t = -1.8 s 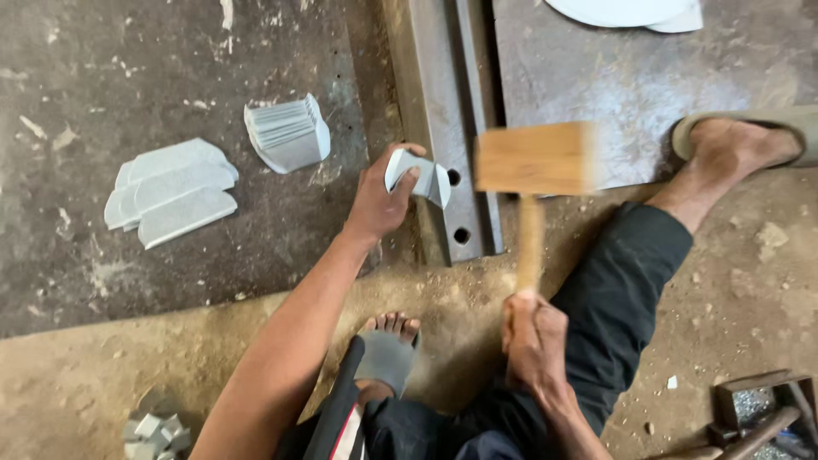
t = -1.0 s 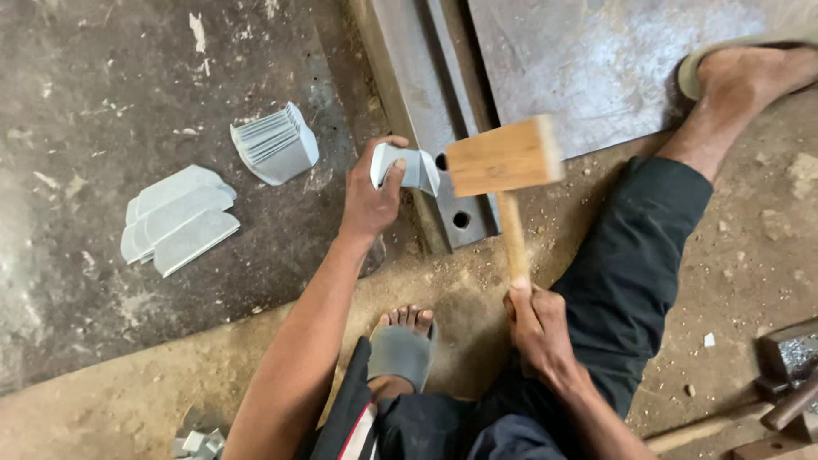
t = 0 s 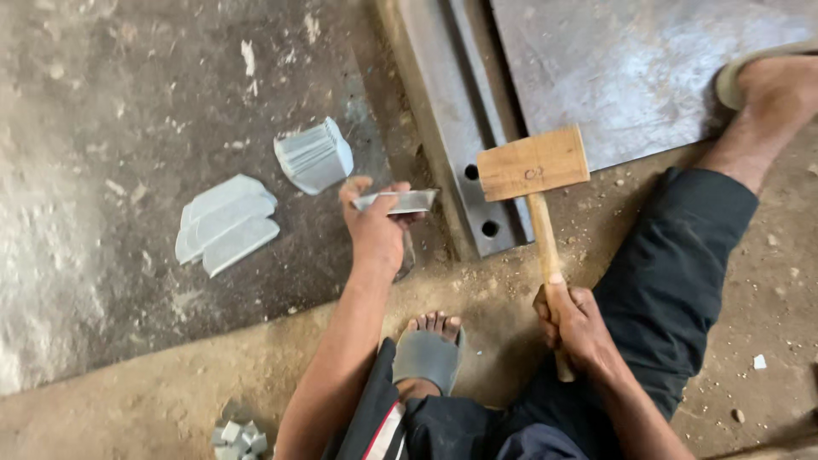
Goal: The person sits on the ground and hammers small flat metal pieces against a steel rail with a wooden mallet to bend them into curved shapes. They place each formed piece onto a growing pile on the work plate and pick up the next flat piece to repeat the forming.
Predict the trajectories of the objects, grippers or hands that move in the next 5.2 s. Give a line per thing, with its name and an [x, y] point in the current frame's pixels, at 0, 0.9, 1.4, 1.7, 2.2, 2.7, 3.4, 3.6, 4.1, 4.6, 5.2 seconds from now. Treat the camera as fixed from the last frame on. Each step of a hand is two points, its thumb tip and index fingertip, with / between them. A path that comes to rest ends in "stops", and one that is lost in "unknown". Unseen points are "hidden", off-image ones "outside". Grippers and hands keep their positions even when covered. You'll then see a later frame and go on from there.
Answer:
wooden mallet: [537, 192] [510, 194] [517, 195] [517, 192] [519, 191] [530, 199] [566, 209] [628, 220] [614, 240] [597, 194] [595, 194]
small gray sheet-metal piece: [397, 202] [343, 185] [324, 169] stops
small gray sheet-metal piece: [240, 245] [240, 245] [240, 245] [244, 236] [338, 208] [457, 201] [454, 197] stops
left hand: [392, 192]/[373, 181] [341, 189]/[340, 172] [286, 215]/[255, 197] [252, 251]/[222, 226] [318, 221]/[316, 206] [446, 200]/[454, 183] [441, 196]/[453, 176] [440, 195]/[452, 178] [442, 194]/[454, 177] [443, 196]/[437, 182] [445, 193]/[435, 177]
right hand: [548, 278]/[543, 314] [530, 262]/[523, 298] [535, 266]/[527, 301] [534, 263]/[527, 297] [537, 264]/[531, 293] [547, 273]/[540, 308] [567, 310]/[558, 338] [592, 347]/[570, 369] [563, 331]/[557, 347] [571, 296]/[549, 326] [561, 294]/[546, 318]

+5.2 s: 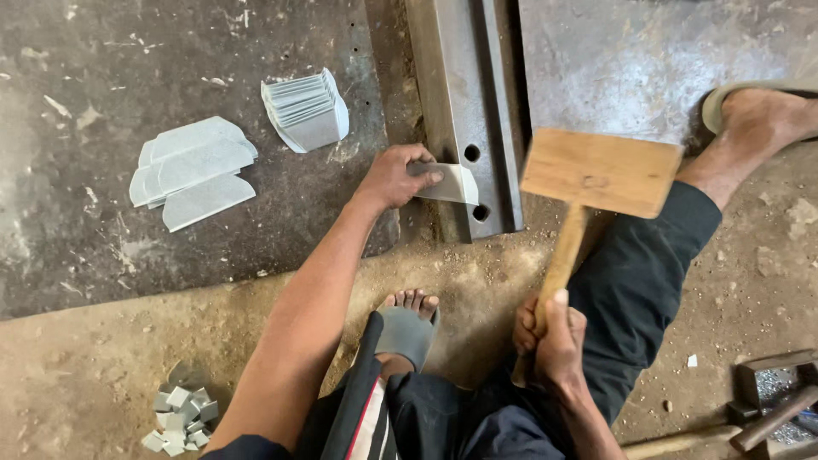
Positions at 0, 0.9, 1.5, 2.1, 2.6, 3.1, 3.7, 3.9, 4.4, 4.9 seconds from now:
wooden mallet: [588, 198] [537, 236] [617, 205] [556, 193] [540, 142] [565, 172] [654, 205] [522, 182] [731, 153] [715, 177]
small gray sheet-metal piece: [444, 181] [443, 183] [446, 185] [435, 183] [462, 249] [444, 162] stops
left hand: [438, 179]/[430, 162] [436, 182]/[429, 166] [438, 184]/[429, 166] [433, 175]/[423, 159] [467, 205]/[460, 184] [435, 176]/[441, 149] [437, 169]/[445, 146] [438, 170]/[444, 147] [439, 169]/[443, 147] [439, 170]/[432, 159]
right hand: [542, 293]/[524, 315] [535, 317]/[536, 312] [557, 303]/[533, 322] [521, 292]/[523, 320] [478, 266]/[484, 269] [507, 281]/[509, 280] [557, 306]/[540, 315] [529, 292]/[524, 309] [582, 305]/[555, 312] [551, 278]/[548, 279]

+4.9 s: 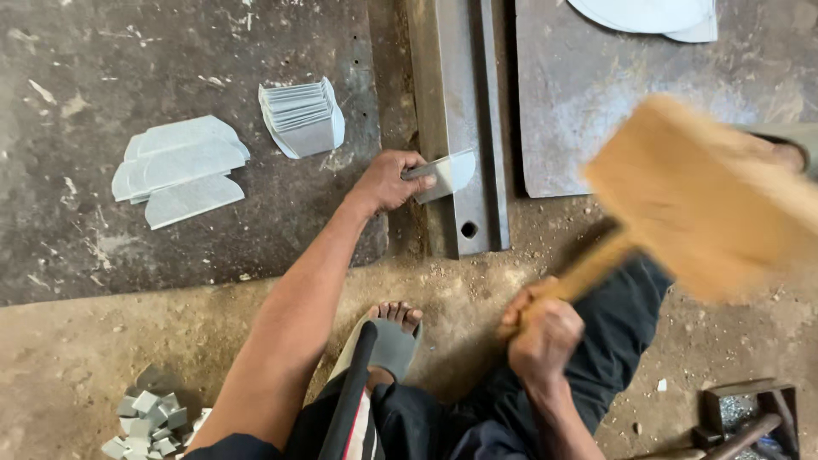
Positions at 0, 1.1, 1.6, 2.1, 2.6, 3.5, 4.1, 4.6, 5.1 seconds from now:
wooden mallet: [690, 211] [484, 172] [497, 222] [530, 196] [546, 235] [546, 235] [530, 235] [527, 216] [619, 206]
small gray sheet-metal piece: [441, 175] [433, 179] [430, 178] [430, 178] [462, 262] [461, 266] [432, 185] stops
left hand: [431, 184]/[424, 173] [432, 181]/[420, 171] [429, 181]/[419, 170] [431, 184]/[419, 173] [456, 263]/[461, 237] [434, 258]/[436, 224] [425, 188]/[433, 169] [428, 192]/[435, 167] [431, 189]/[438, 166]
right hand: [534, 296]/[530, 297] [503, 278]/[514, 307] [512, 307]/[519, 293] [524, 276]/[508, 311] [485, 272]/[485, 255] [469, 271]/[465, 258] [493, 289]/[511, 292] [504, 301]/[492, 313] [519, 286]/[505, 287]

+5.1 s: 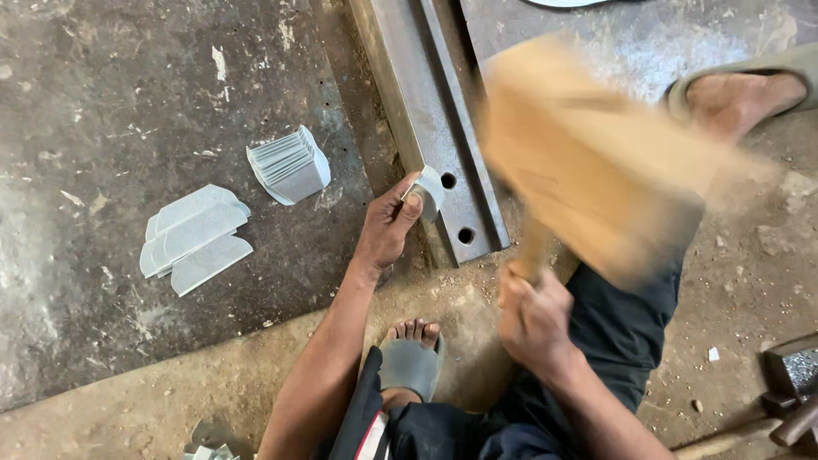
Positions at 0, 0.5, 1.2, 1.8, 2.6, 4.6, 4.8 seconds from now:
wooden mallet: [588, 172] [501, 153] [546, 191] [569, 188] [541, 164] hidden hidden
small gray sheet-metal piece: [426, 192] [424, 194] [424, 196] [422, 198] [423, 201] hidden [472, 268]
left hand: [420, 198]/[425, 174] [417, 197]/[423, 178] [414, 203]/[420, 185] [414, 203]/[417, 184] [416, 206]/[415, 196] [443, 261]/[438, 227] [474, 280]/[469, 237]
right hand: [513, 274]/[503, 277] [515, 266]/[517, 293] [527, 286]/[517, 317] [533, 282]/[517, 308] [523, 262]/[508, 273] unknown

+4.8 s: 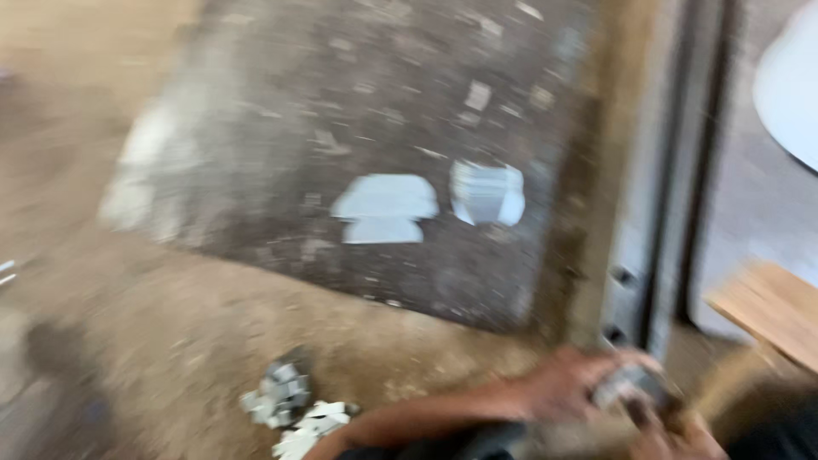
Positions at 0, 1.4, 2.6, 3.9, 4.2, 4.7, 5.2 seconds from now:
wooden mallet: hidden [679, 349] [677, 343] [692, 314] [705, 313] [659, 343] outside
small gray sheet-metal piece: [629, 385] [617, 276] [617, 271] [604, 270] stops
left hand: [623, 397]/[643, 355] [618, 256]/[629, 245] [618, 255]/[629, 245] [608, 260]/[617, 247] [605, 261]/[613, 248] stops

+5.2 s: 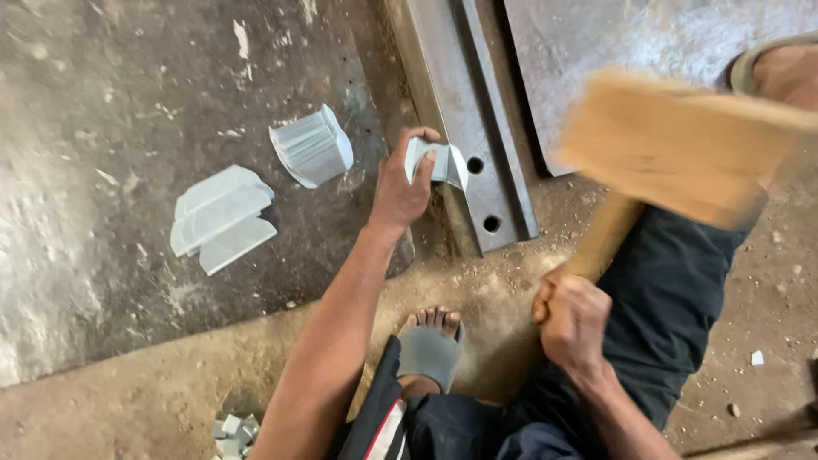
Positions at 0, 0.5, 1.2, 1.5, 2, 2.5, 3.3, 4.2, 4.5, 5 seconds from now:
wooden mallet: [665, 166] [522, 204] [527, 195] [529, 195] [527, 193] [528, 194] [589, 193] [741, 231] [679, 174] [542, 178]
small gray sheet-metal piece: [437, 162] [370, 206] [347, 166] [328, 163] stops
small gray sheet-metal piece: [238, 244] [238, 244] [238, 244] [238, 244] [238, 237] [412, 200] [459, 185] stops
left hand: [431, 153]/[431, 138] [333, 195]/[349, 207] [346, 183]/[332, 155] [323, 183]/[286, 158] [247, 252]/[213, 234] [394, 214]/[393, 190] [450, 183]/[455, 164] [445, 179]/[456, 160] [449, 182]/[444, 166] [450, 183]/[441, 169]
right hand: [569, 273]/[555, 289] [535, 278]/[530, 313] [541, 266]/[533, 299] [543, 266]/[534, 300] [541, 264]/[533, 295] [546, 269]/[538, 305] [574, 299]/[566, 325] [585, 327]/[577, 341] [579, 302]/[567, 308] [566, 287]/[555, 315]

